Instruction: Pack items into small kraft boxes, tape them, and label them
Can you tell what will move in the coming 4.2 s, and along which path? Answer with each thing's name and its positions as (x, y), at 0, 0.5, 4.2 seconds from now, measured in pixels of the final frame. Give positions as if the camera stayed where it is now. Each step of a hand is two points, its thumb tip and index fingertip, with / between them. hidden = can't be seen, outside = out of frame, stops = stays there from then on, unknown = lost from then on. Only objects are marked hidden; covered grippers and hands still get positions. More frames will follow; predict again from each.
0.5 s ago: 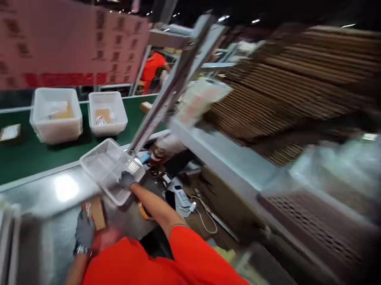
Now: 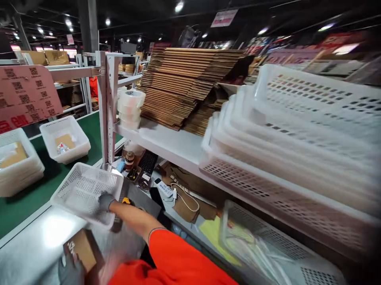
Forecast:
white shipping label: hidden (89, 237) outside

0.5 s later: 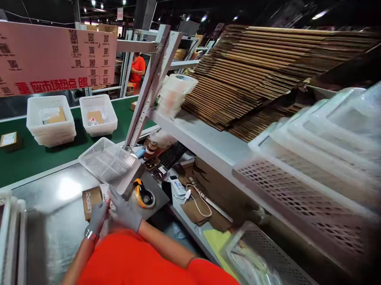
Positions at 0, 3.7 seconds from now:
white shipping label: (105, 192) (182, 282)

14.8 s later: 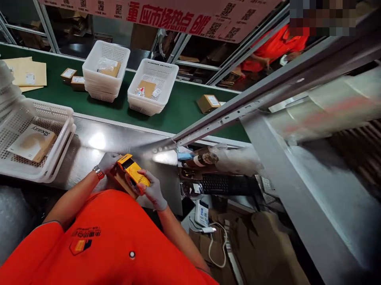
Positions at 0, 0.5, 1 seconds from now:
left hand: (126, 155)/(121, 163) (105, 152)/(104, 157) unknown

